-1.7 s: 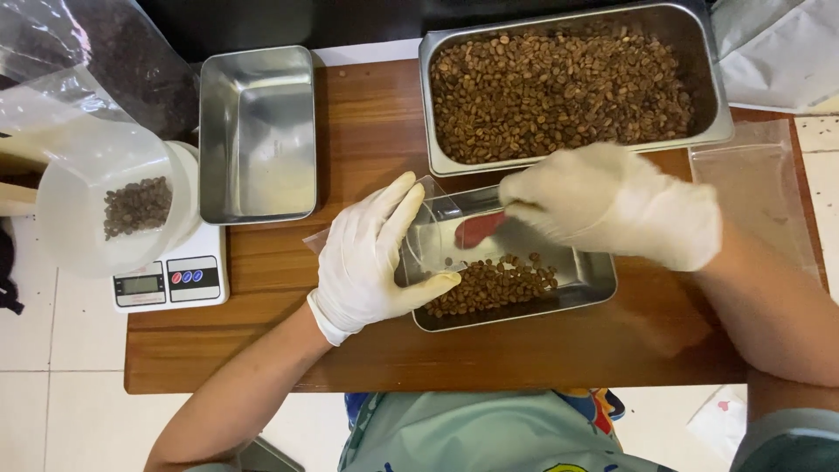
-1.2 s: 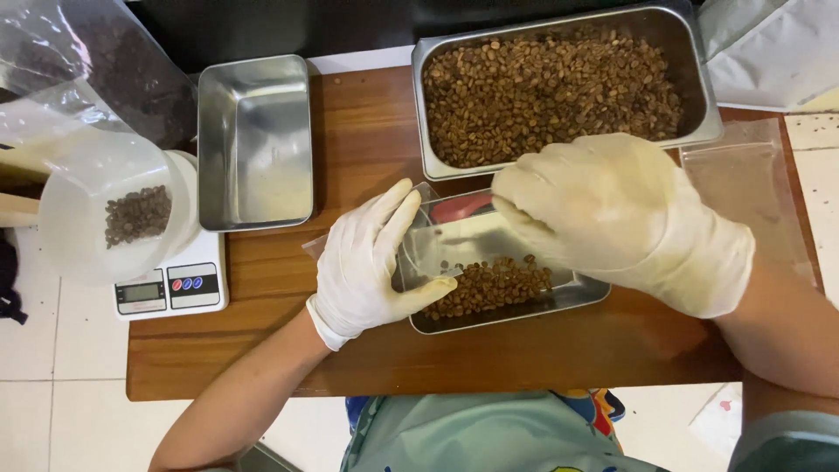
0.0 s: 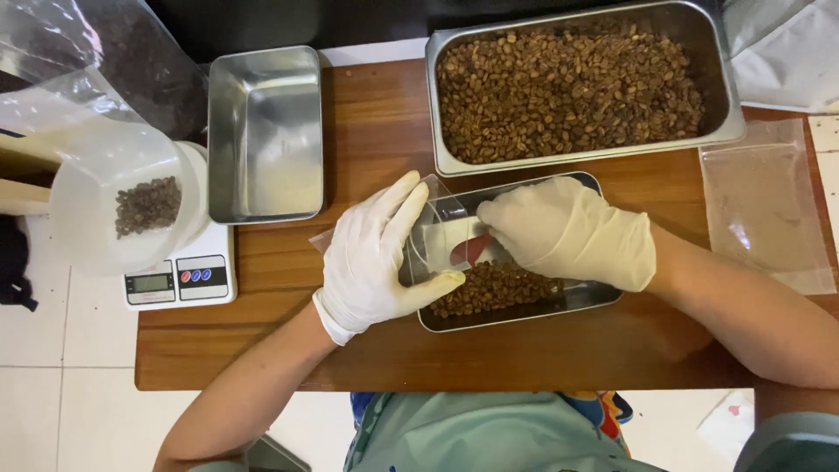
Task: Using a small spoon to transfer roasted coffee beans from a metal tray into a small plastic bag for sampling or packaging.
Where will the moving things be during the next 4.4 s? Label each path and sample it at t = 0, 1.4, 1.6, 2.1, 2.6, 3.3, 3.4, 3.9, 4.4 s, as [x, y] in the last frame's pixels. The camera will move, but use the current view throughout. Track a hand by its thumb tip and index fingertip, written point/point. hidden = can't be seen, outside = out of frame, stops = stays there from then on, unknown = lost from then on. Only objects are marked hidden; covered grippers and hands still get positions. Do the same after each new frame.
small red spoon: [471, 249] [483, 247] [482, 249] [521, 185] [524, 192] [491, 231] [489, 236] [490, 249] [489, 202]
right hand: [493, 243]/[516, 233] [505, 236]/[525, 232] [510, 241]/[511, 237] [597, 169]/[561, 148] [600, 175]/[592, 185] [524, 211]/[542, 212] [521, 217]/[536, 216] [517, 240]/[531, 230] [547, 174]/[562, 196]

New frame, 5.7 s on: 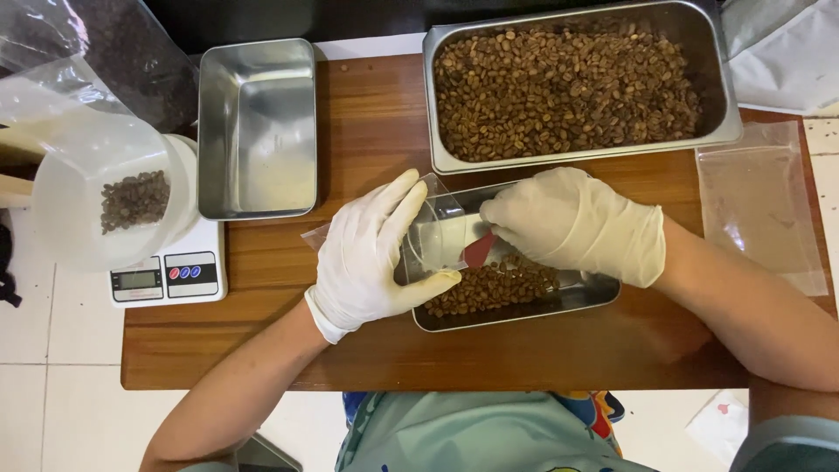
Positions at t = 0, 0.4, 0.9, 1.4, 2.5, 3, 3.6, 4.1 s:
small red spoon: [478, 249] [496, 235] [476, 250] [505, 225] [484, 248] [486, 248] [468, 204] [559, 225]
right hand: [504, 227]/[519, 229] [541, 202]/[556, 222] [498, 236]/[514, 230] [549, 197]/[575, 210] [516, 233]/[537, 231] [519, 229]/[526, 228] [503, 200]/[549, 207] [556, 241]/[606, 233]

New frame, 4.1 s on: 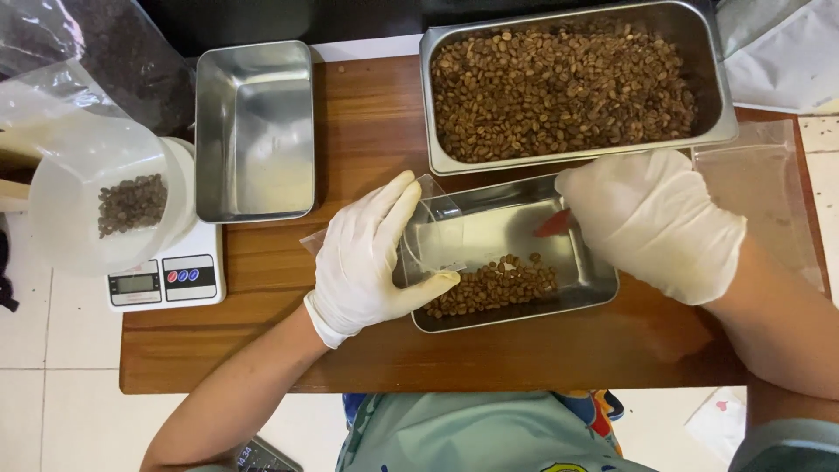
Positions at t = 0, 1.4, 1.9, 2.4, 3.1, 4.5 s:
small red spoon: [554, 224] [482, 192] [526, 237] [509, 246] [461, 206] [506, 220]
right hand: [552, 241]/[601, 232] [537, 179]/[564, 215] [539, 259]/[553, 266] [544, 232]/[561, 257] [506, 194]/[538, 218] [550, 183]/[569, 211]

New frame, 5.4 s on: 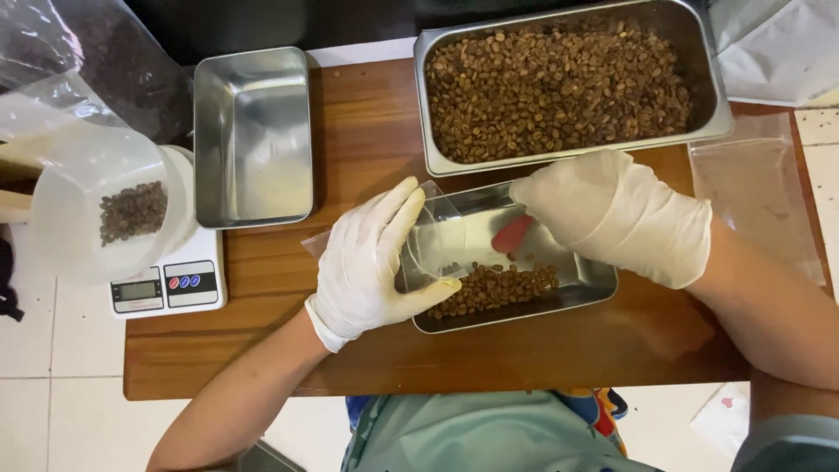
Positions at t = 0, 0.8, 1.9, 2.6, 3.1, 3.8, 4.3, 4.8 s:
small red spoon: [511, 235] [515, 235] [483, 193] [494, 204] [544, 224] [530, 251] [532, 254] [524, 236]
right hand: [527, 256]/[537, 255] [544, 192]/[553, 216] [555, 162]/[551, 184] [554, 184]/[542, 191] [564, 225]/[584, 221] [531, 257]/[536, 271] [528, 231]/[534, 286] [532, 248]/[556, 255]

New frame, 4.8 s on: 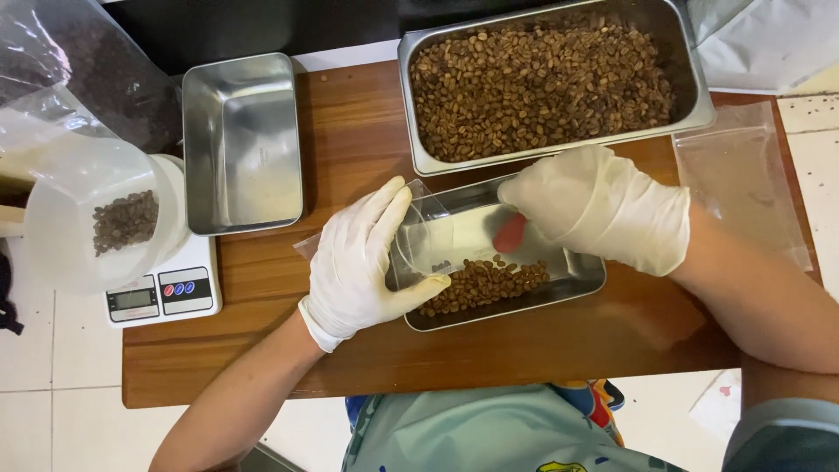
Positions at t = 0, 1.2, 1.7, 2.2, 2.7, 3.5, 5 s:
small red spoon: [510, 232] [456, 210] [519, 234] [506, 243] [500, 247] [481, 194] [486, 219]
right hand: [519, 244]/[542, 250] [457, 222]/[512, 208] [524, 247]/[535, 269] [511, 260]/[513, 259] [517, 219]/[516, 235] [538, 172]/[511, 164] [518, 182]/[528, 211]

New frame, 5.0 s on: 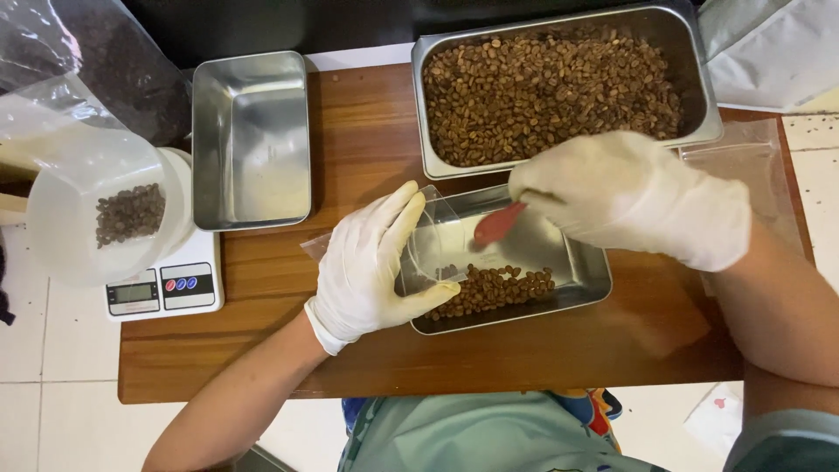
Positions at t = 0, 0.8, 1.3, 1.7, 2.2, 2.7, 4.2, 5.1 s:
small red spoon: [497, 224] [484, 238] [481, 251] [490, 241] [455, 218] [486, 225] [468, 209] [501, 247]
right hand: [531, 189]/[539, 218] [486, 251]/[525, 227] [493, 256]/[508, 241] [521, 221]/[520, 229] [476, 235]/[503, 209] [494, 236]/[541, 225] [485, 206]/[519, 203] [504, 264]/[521, 250]

